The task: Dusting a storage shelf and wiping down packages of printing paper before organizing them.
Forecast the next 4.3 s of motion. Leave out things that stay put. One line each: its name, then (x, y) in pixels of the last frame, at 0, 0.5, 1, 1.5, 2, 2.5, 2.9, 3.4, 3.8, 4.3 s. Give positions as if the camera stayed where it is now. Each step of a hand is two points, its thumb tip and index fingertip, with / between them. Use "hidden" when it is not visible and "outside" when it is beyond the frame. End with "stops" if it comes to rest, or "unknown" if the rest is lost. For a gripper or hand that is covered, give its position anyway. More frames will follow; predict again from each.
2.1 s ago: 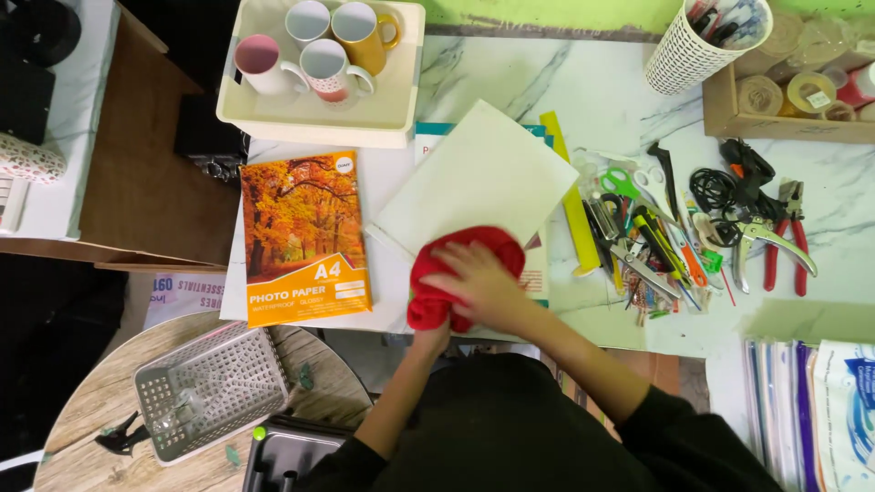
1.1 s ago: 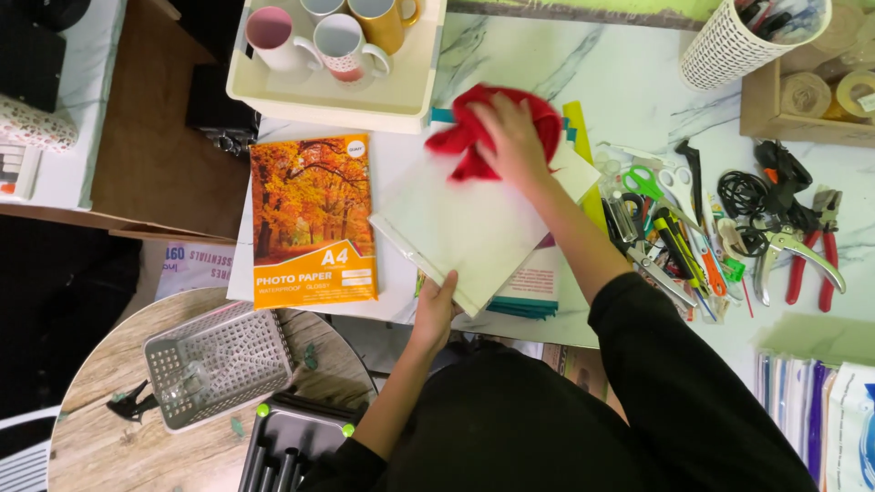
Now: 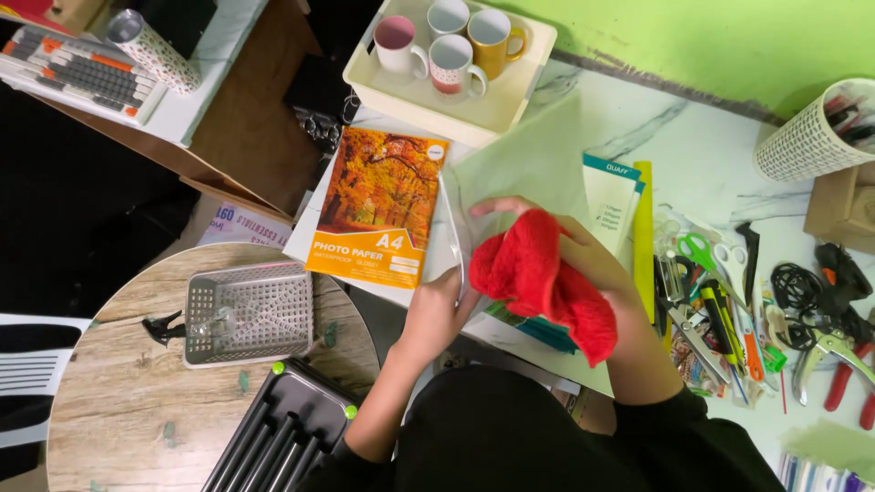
red cloth: (541, 279) (580, 262) (590, 249) (590, 264) (528, 284) (534, 174) (567, 284) (584, 155) (562, 280) (626, 303)
blue and orange matte photo paper pack with white back: (517, 191) (504, 213) (379, 213) (388, 224) (383, 213) stops
left hand: (478, 289)/(463, 282) (447, 300)/(450, 276) (339, 270)/(357, 244) (358, 292)/(371, 265) (493, 281)/(479, 245) (507, 286)/(486, 251) (521, 288)/(504, 250) (545, 300)/(521, 239) (561, 312)/(539, 237) (554, 324)/(563, 257)
right hand: (540, 233)/(483, 215) (507, 260)/(499, 232) (586, 208)/(567, 210) (606, 222)/(583, 218) (491, 315)/(472, 280) (505, 177)/(514, 142) (551, 298)/(549, 259) (569, 158)/(591, 123) (560, 302)/(571, 266) (640, 300)/(664, 284)

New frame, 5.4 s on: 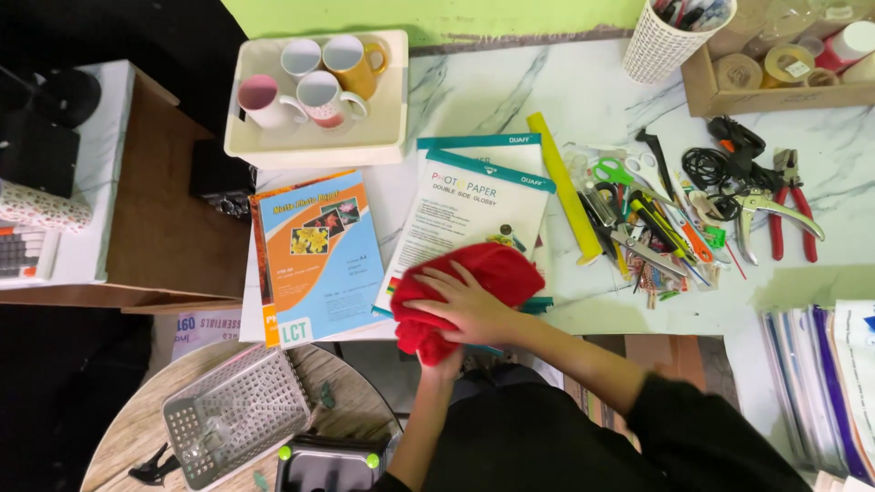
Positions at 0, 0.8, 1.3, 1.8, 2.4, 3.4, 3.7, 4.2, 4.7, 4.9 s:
red cloth: (465, 294) (460, 295) (490, 188) (493, 198) (497, 199) (465, 228) (460, 167) (490, 217) (484, 129) (479, 138)
teal and white glossy photo paper pack with chick picture: (465, 246) (471, 248) (452, 259) (352, 245) (317, 250) (313, 257) stops
teal and white glossy photo paper pack with chick picture: (499, 150) (499, 150) (499, 150) (499, 150) (499, 150) (499, 150) (499, 150) (499, 150) (499, 150) (472, 214)
left hand: (418, 313)/(432, 290) (406, 325)/(434, 295) (429, 308)/(430, 297) (353, 341)/(337, 306) (338, 316)/(347, 278) (437, 287)/(406, 259) (446, 287)/(420, 256) (495, 285)/(465, 237) (512, 300)/(492, 240) (507, 306)/(493, 247)
right hand: (442, 337)/(408, 307) (434, 328)/(420, 295) (496, 200)/(501, 165) (502, 209)/(499, 175) (503, 209)/(507, 177) (442, 246)/(438, 209) (431, 178)/(433, 144) (499, 237)/(497, 196) (494, 136)/(502, 102) (491, 142)/(498, 108)

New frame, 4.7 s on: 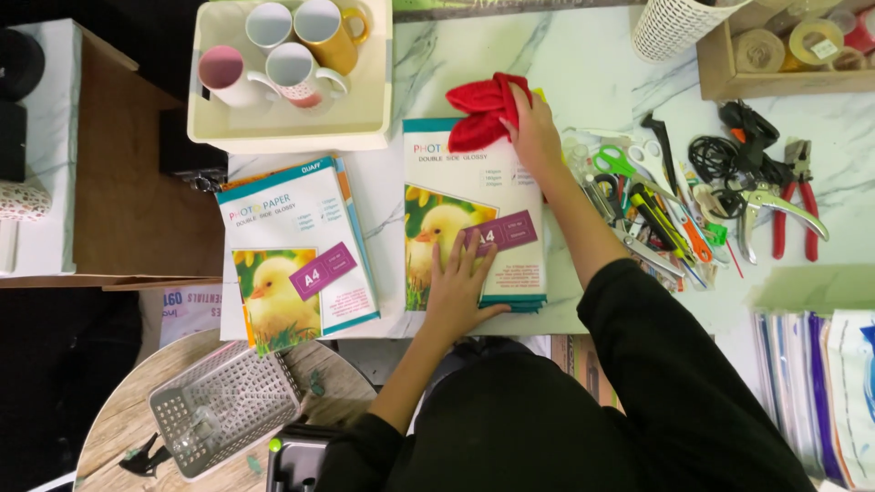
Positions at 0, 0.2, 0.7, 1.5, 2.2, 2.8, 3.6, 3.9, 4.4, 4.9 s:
red cloth: (489, 112) (483, 122) (606, 144) (514, 211) (469, 303) (531, 185) (468, 261) (468, 263) (468, 252) (463, 301)
teal and white glossy photo paper pack with chick picture: (474, 212) (470, 219) (471, 218) (487, 257) (491, 245) (458, 266) (304, 303) (305, 305) (294, 274) (293, 259)
left hand: (510, 309)/(492, 245) (504, 314)/(492, 253) (484, 316)/(483, 259) (411, 285)/(441, 270) (397, 297)/(436, 276) (441, 312)/(437, 292) (330, 351)/(347, 318) (351, 371)/(350, 323) (314, 321)/(329, 291) (411, 310)/(391, 270)
right hand: (501, 120)/(511, 82) (497, 128)/(507, 89) (618, 147)/(644, 113) (504, 230)/(501, 191) (468, 337)/(451, 291) (541, 211)/(560, 175) (467, 270)/(453, 235) (466, 273)/(453, 238) (464, 261)/(452, 225) (445, 325)/(426, 298)

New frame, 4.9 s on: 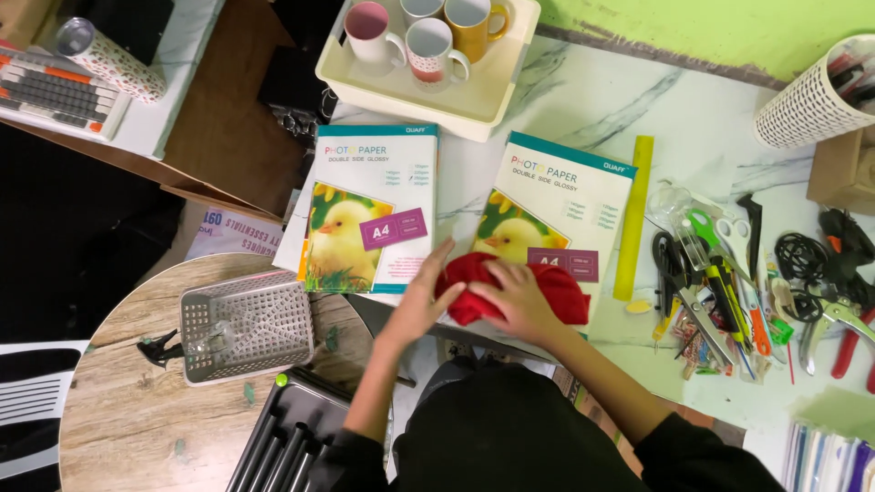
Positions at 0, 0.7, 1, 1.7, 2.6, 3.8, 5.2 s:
red cloth: (511, 288) (512, 233) (535, 231) (530, 221) (594, 250) (537, 255) (576, 182)
teal and white glossy photo paper pack with chick picture: (547, 232) (547, 232) (547, 232) (547, 232) (536, 214) (535, 249) (513, 243)
left hand: (462, 285)/(450, 242) (496, 280)/(472, 240) (500, 278)/(480, 241) (500, 278)/(476, 238) (545, 318)/(532, 248) (453, 267)/(471, 253) (441, 269)/(456, 255)
right hand: (486, 309)/(475, 278) (501, 250)/(499, 209) (546, 254)/(551, 216) (514, 240)/(521, 201) (608, 271)/(625, 239) (561, 290)/(570, 249) (573, 197)/(600, 157)

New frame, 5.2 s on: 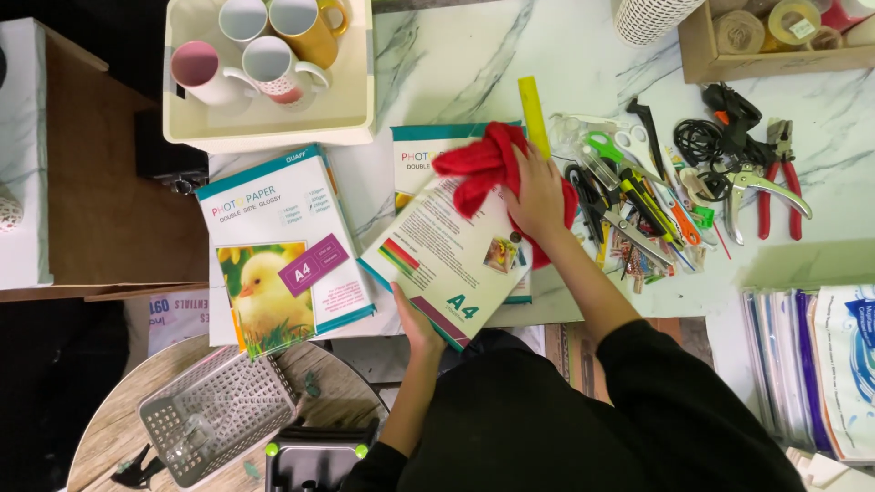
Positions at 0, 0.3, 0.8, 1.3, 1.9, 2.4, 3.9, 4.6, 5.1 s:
red cloth: (500, 174) (435, 230) (456, 268) (474, 237) (466, 268) (460, 296) (463, 166) (494, 234) (589, 178)
teal and white glossy photo paper pack with chick picture: (458, 246) (469, 239) (463, 253) (369, 255) (304, 276) (299, 263) (306, 269) stops
teal and white glossy photo paper pack with chick picture: (421, 154) (421, 154) (421, 154) (421, 154) (421, 154) (421, 154) (421, 154) (483, 241) (479, 217)
left hand: (393, 287)/(410, 269) (389, 291)/(412, 267) (418, 291)/(423, 292) (355, 332)/(355, 334) (326, 326)/(336, 300) (390, 322)/(362, 282) (501, 318)/(483, 270) (500, 330)/(487, 271) (493, 309)/(479, 253)
right hand: (501, 188)/(516, 144) (426, 251)/(427, 205) (481, 285)/(479, 245) (493, 252)/(493, 216) (471, 279)/(458, 242) (460, 318)/(434, 296) (465, 175)/(462, 137) (506, 245)/(490, 215) (605, 195)/(626, 151)

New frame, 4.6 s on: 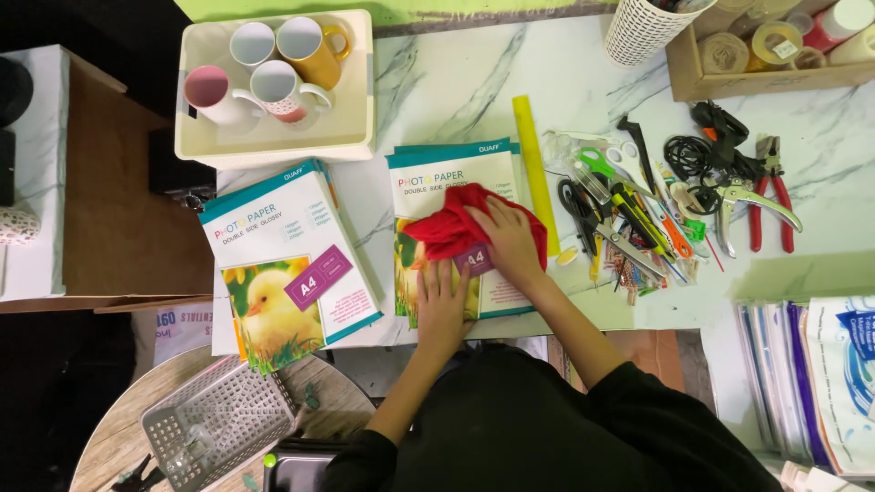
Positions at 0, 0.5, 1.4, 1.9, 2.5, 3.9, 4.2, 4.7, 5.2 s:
red cloth: (472, 225) (562, 169) (448, 181) (425, 257) (478, 173) (463, 286) (464, 273) (440, 252) (489, 169)
teal and white glossy photo paper pack with chick picture: (461, 232) (452, 206) (453, 221) (461, 217) (437, 221) (311, 273) (305, 264) stops
teal and white glossy photo paper pack with chick picture: hidden (497, 285) (497, 285) (497, 285) (497, 285) (497, 285) (497, 285) (497, 285) (462, 224)
left hand: (479, 321)/(465, 262) (468, 297)/(453, 242) (407, 278)/(431, 261) (395, 281)/(424, 257) (424, 273)/(422, 260) (363, 346)/(342, 304) (450, 338)/(454, 319) (460, 316)/(422, 281) (491, 317)/(473, 268)
right hand: (483, 236)/(467, 207) (577, 186)/(597, 143) (448, 195)/(432, 158) (414, 278)/(400, 241) (488, 189)/(496, 154) (450, 303)/(434, 274) (463, 287)/(433, 270) (428, 265)/(408, 240) (492, 182)/(491, 145)

